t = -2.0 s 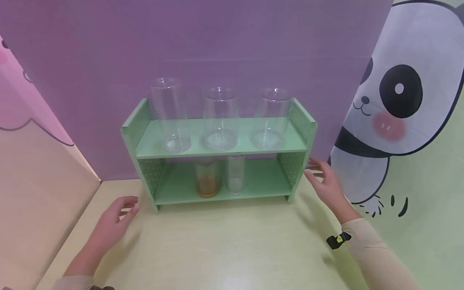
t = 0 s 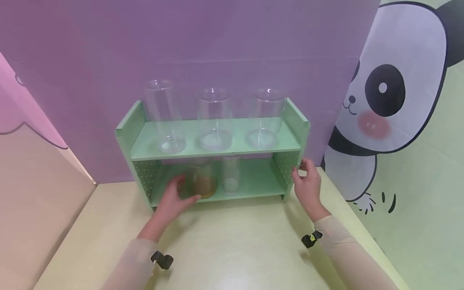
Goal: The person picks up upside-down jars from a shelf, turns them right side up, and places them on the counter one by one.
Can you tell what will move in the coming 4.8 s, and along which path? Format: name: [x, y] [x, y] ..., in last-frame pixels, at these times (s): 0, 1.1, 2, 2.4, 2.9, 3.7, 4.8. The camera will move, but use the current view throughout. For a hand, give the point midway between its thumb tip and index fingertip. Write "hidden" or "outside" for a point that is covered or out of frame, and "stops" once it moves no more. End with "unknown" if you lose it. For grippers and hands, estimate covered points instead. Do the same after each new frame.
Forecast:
glass jar with wooden lid: [204, 178] [203, 179] [208, 199] [214, 208] [225, 213] [230, 209] [221, 204]
left hand: [187, 184] [196, 183] [202, 206] [208, 213] [218, 218] [214, 219] [196, 197]
right hand: [287, 164] [288, 164] [287, 163] [266, 176] [223, 197] [231, 195] [234, 209]

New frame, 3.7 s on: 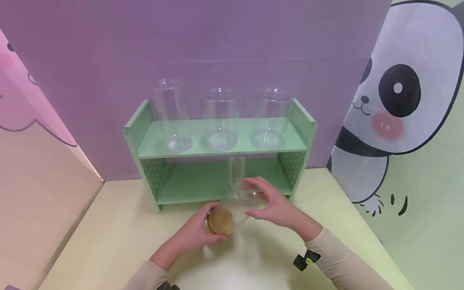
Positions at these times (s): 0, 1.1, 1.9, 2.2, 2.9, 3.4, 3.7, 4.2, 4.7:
glass jar with wooden lid: [235, 209] [227, 204] [227, 211] [227, 210] [219, 212] [211, 214] [202, 213] [179, 209] [170, 208]
left hand: [219, 218] [201, 195] [218, 194] [219, 195] [212, 197] [205, 198] [196, 198] [173, 195] [163, 196]
right hand: [237, 194] [239, 209] [225, 222] [226, 219] [289, 170] [295, 153] stops

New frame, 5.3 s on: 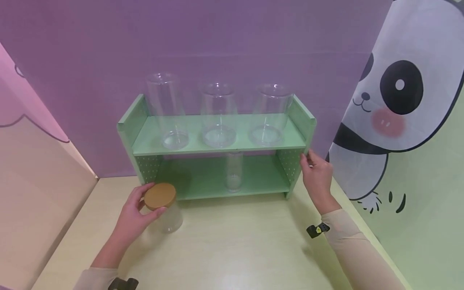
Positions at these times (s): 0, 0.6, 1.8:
left hand: [156, 194] [145, 186] [135, 159]

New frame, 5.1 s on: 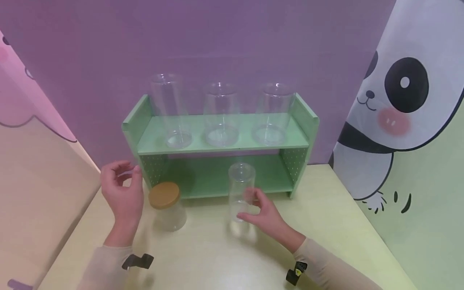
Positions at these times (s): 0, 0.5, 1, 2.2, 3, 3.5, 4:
slim clear plastic jar: [241, 194] [237, 200] [232, 204] [226, 198] [229, 194] [235, 196] [233, 204]
left hand: [132, 164] [199, 177] [220, 183] [195, 186] [194, 201] [212, 215] [224, 222]
right hand: [234, 201] [231, 207] [226, 210] [237, 204] [251, 184] [249, 174] [229, 181]

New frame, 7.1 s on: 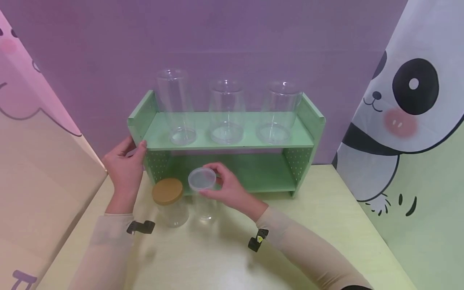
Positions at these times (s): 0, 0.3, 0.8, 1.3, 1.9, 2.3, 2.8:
right hand: [196, 179] [193, 180] [191, 183] [190, 183] [190, 182] [204, 176] [259, 146]

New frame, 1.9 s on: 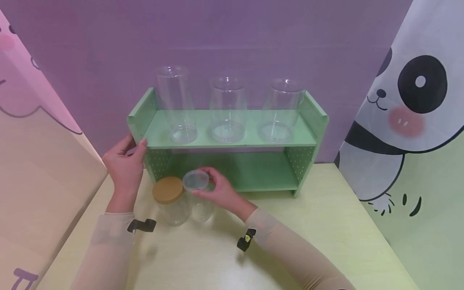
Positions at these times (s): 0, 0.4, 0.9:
right hand: [191, 181] [205, 175] [261, 145]

